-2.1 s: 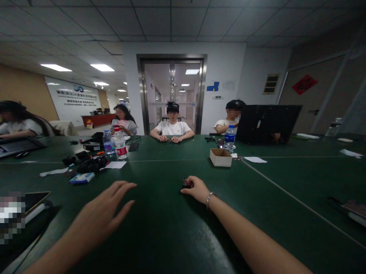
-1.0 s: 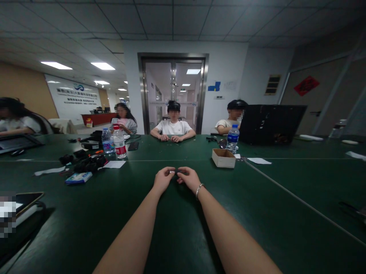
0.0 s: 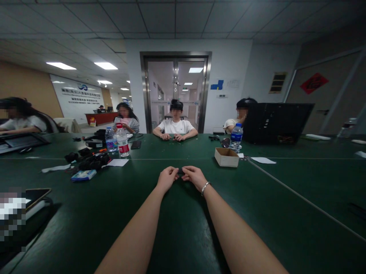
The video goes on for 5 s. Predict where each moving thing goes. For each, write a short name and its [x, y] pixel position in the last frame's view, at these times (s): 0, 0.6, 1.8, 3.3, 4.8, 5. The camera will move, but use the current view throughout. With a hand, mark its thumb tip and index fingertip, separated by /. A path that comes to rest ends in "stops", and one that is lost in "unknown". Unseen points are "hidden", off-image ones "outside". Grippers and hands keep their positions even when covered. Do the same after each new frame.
left hand: [178, 169]/[178, 172] [178, 169]/[177, 167] [176, 166]/[176, 171] [177, 168]/[174, 162] [180, 172]/[177, 169] [180, 171]/[177, 170]

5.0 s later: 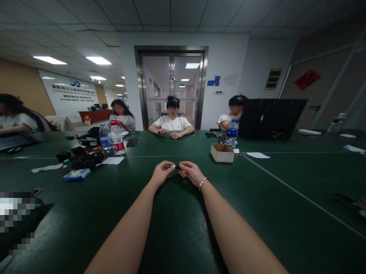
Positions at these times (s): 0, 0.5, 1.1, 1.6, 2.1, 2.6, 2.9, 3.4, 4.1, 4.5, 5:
left hand: [176, 167]/[174, 166] [173, 162]/[171, 173] [176, 166]/[175, 164] [173, 163]/[172, 172] [175, 165]/[174, 167] [176, 167]/[173, 164] [177, 168]/[173, 164] [176, 166]/[173, 166] [174, 164]/[174, 169] [173, 163]/[173, 170] [172, 164]/[173, 164]

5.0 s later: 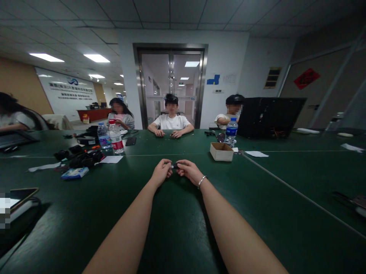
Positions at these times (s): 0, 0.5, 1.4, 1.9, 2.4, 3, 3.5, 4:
small black device with silver knob: [175, 166] [175, 165] [175, 166] [175, 166] [176, 165] [176, 165] [174, 168] [182, 178]
left hand: [171, 163]/[172, 163] [170, 161]/[173, 163] [174, 164]/[172, 164] [172, 161]/[172, 166] [173, 163]/[172, 161] [174, 165]/[173, 160] [175, 166]/[174, 163] [182, 178]/[182, 176]
right hand: [177, 165]/[177, 163] [177, 165]/[177, 163] [177, 166]/[178, 163] [177, 168]/[178, 163] [177, 168]/[178, 163] [177, 168]/[179, 163] [173, 172]/[176, 166] [178, 183]/[181, 182]

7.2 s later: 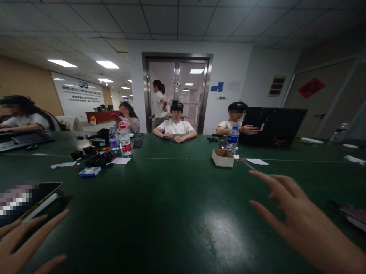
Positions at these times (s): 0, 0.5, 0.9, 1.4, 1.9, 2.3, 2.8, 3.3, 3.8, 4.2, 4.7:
small black device with silver knob: hidden hidden [192, 190] [177, 174] [179, 171] stops
right hand: [243, 201]/[239, 175] [185, 202]/[182, 192] [190, 195]/[188, 191] [177, 168]/[177, 170] [181, 169]/[181, 168] [183, 168]/[183, 167] [182, 169]/[182, 167] [183, 169]/[182, 167] [182, 169]/[182, 167] stops

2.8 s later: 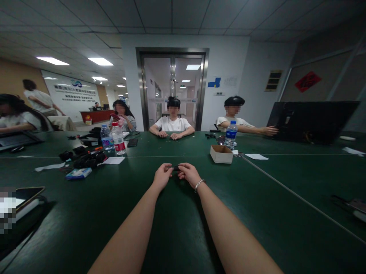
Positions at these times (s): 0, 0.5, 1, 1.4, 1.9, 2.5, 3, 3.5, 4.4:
left hand: [172, 169]/[172, 166] [173, 168]/[172, 167] [173, 165]/[172, 169] [171, 164]/[170, 173] [171, 164]/[170, 173] [172, 164]/[170, 164] [173, 165]/[172, 167] [172, 164]/[172, 170] [172, 166]/[171, 165]

